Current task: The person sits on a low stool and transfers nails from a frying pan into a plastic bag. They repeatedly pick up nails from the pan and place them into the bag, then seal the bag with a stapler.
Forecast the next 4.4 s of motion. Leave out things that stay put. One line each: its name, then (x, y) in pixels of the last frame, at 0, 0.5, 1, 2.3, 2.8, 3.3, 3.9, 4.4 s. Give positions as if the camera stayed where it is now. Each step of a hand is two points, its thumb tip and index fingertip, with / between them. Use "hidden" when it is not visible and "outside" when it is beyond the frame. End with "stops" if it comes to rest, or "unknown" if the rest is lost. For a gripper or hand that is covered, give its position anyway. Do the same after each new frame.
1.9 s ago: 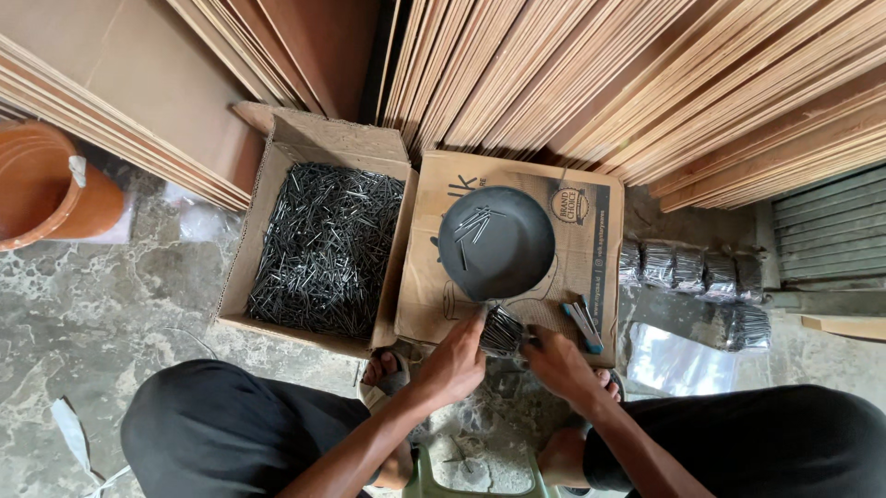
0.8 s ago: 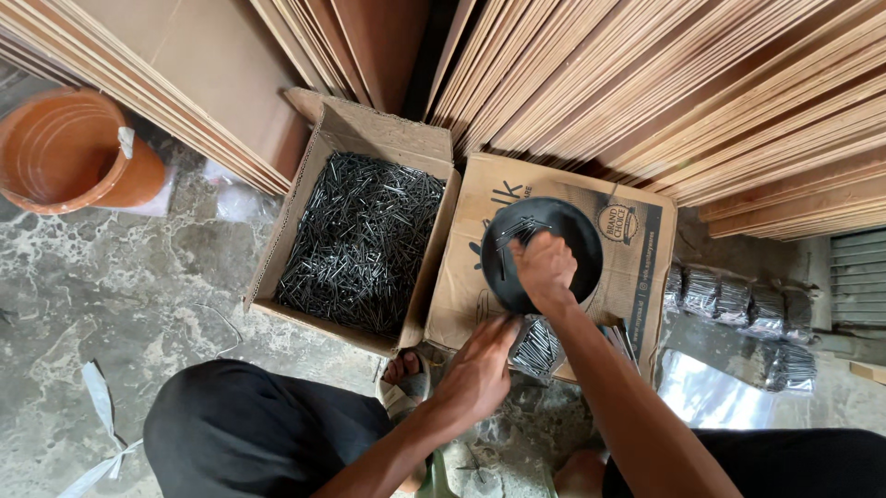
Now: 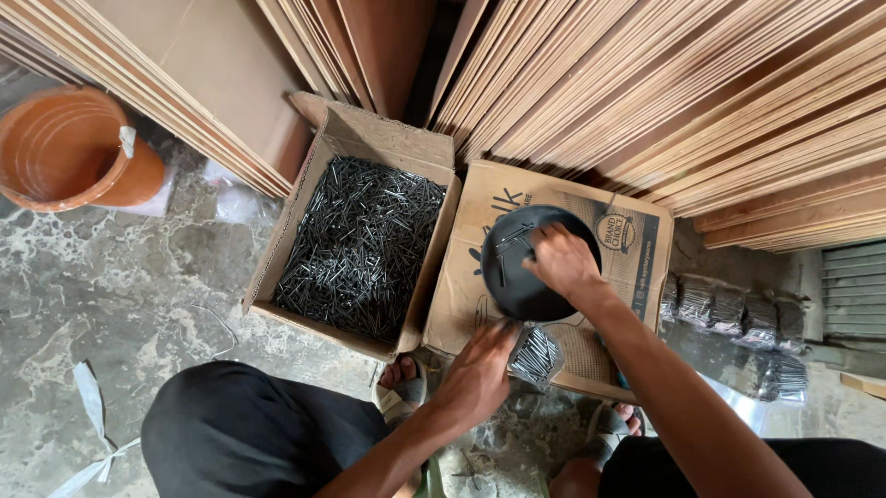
small bunch of steel nails: (533, 239) (526, 239) (534, 241) (542, 344) (544, 346) hidden hidden hidden
left hand: (490, 369)/(521, 320) (488, 366)/(521, 321) (486, 367)/(521, 319) (506, 362)/(514, 339) (515, 366)/(503, 364) (513, 367)/(525, 344) (511, 372)/(529, 350) (497, 373)/(516, 352)
right hand: (523, 263)/(533, 238) (521, 259)/(521, 235) (523, 270)/(535, 231) (533, 376)/(541, 359) (524, 376)/(537, 365) (553, 358)/(560, 356) (555, 355)/(554, 358) (503, 285)/(518, 274)

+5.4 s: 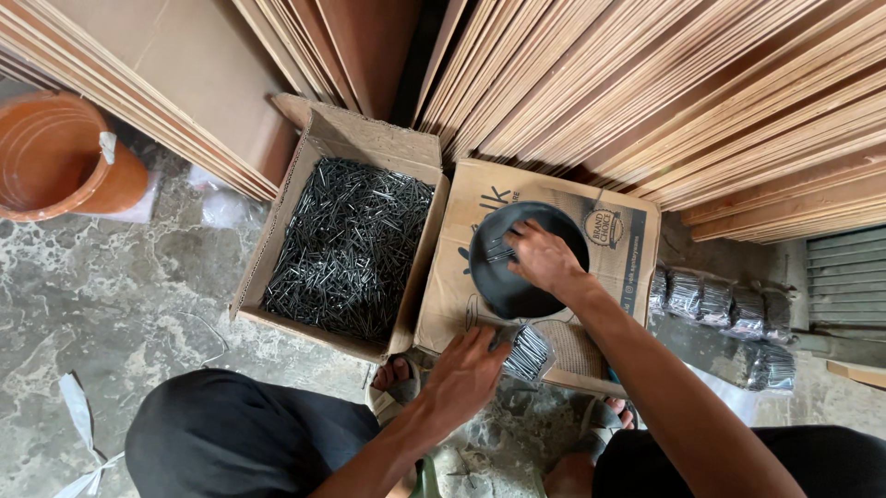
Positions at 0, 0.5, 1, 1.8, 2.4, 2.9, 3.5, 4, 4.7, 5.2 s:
small bunch of steel nails: (501, 250) (502, 256) (515, 255) (536, 349) (536, 339) hidden hidden hidden hidden hidden
small bunch of steel nails: hidden hidden (513, 240) (513, 240) (513, 240) (513, 240) (513, 240) (517, 252) (552, 256) (540, 274)
left hand: (496, 360)/(509, 342) (494, 362)/(510, 337) (485, 364)/(509, 342) (490, 365)/(505, 356) (490, 364)/(506, 347) (480, 368)/(508, 351) stops
right hand: (508, 269)/(503, 236) (507, 274)/(505, 252) (514, 275)/(518, 244) (533, 366)/(542, 354) (530, 368)/(542, 353) (536, 252)/(540, 233) (554, 259)/(541, 228) (513, 271)/(501, 239) (556, 267)/(548, 240) (534, 278)/(548, 292)

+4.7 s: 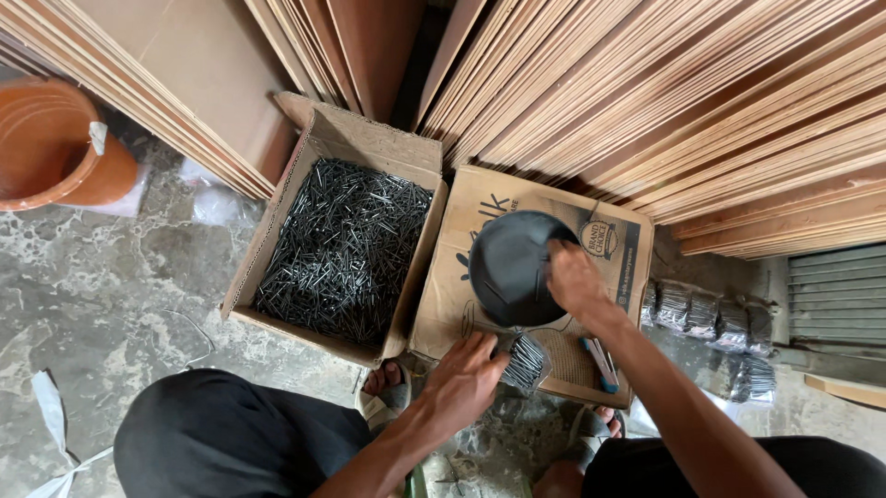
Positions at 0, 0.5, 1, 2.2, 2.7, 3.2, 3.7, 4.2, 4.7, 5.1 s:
small bunch of steel nails: (550, 266) (537, 283) (521, 281) (505, 278) (546, 337) (535, 354) hidden hidden hidden hidden
right hand: (553, 276)/(546, 249) (531, 286)/(544, 301) (511, 289)/(538, 285) (500, 299)/(511, 277) (538, 351)/(534, 329) (523, 368)/(540, 356) (523, 360)/(538, 352) (530, 358)/(537, 349) (532, 370)/(541, 362) (529, 372)/(543, 372)

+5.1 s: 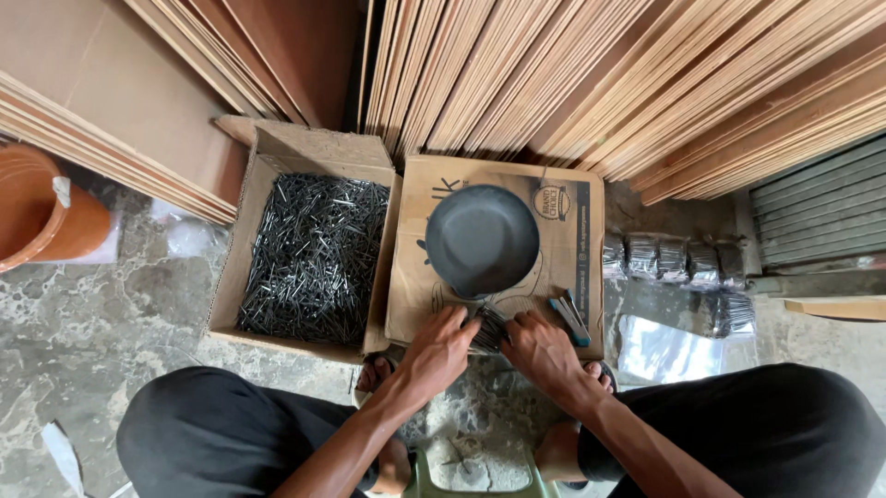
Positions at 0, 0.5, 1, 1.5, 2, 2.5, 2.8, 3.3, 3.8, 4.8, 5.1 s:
left hand: (463, 341)/(474, 326) (460, 343)/(474, 333) (462, 342)/(476, 333) (462, 344)/(476, 333) (461, 347)/(475, 333) (459, 344)/(473, 331) (457, 344)/(475, 337) (457, 349)/(480, 331) (457, 343)/(483, 326) (478, 325)/(472, 333) (480, 324)/(476, 335)
right hand: (497, 340)/(511, 337) (495, 343)/(507, 333) (494, 342)/(507, 332) (491, 339)/(504, 336) (487, 343)/(499, 335) (487, 337)/(501, 330) (492, 334)/(504, 328) (502, 345)/(502, 338) (502, 352)/(507, 346) (515, 334)/(521, 344) (511, 333)/(516, 346)

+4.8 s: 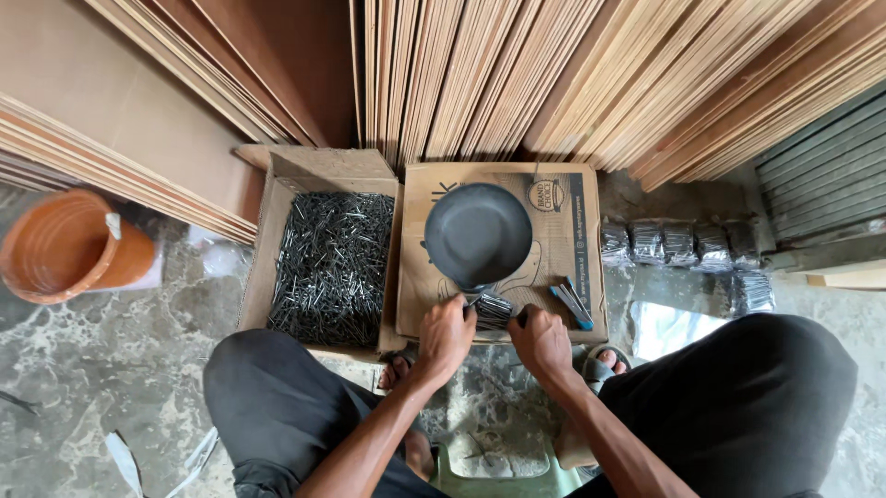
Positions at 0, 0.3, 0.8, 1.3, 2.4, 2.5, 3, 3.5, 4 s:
left hand: (474, 311)/(471, 319) (477, 311)/(475, 321) (478, 315)/(477, 326) (481, 320)/(476, 325) (480, 299)/(480, 301) (484, 297)/(482, 296) (481, 305)/(477, 301) (481, 308)/(483, 303) (481, 343)/(483, 302)
right hand: (512, 319)/(521, 328) (510, 318)/(518, 331) (517, 312)/(523, 326) (513, 310)/(524, 327) (524, 304)/(518, 303) (517, 303)/(515, 309) (523, 311)/(529, 305) (525, 309)/(524, 303) (494, 349)/(502, 319)

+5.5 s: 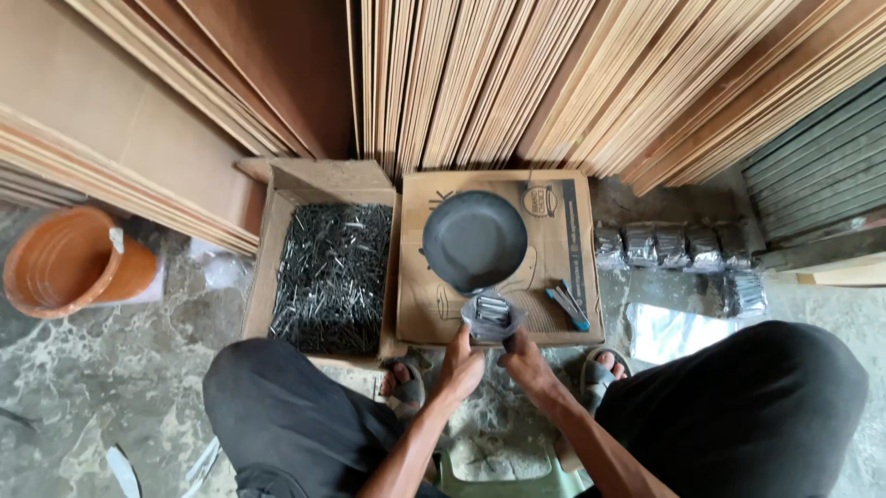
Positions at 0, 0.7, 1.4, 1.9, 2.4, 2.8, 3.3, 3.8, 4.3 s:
left hand: (476, 351)/(476, 315) (483, 353)/(483, 321) (489, 357)/(488, 303) (492, 343)/(491, 310) (485, 325)/(484, 316) (479, 336)/(485, 311) (469, 329)/(471, 319) stops
right hand: (501, 358)/(495, 337) (492, 357)/(500, 316) (493, 357)/(499, 300) (500, 341)/(504, 304) (509, 323)/(509, 312) (516, 324)/(518, 308) (524, 324)/(523, 320) (526, 326)/(521, 316) (533, 322)/(527, 318)

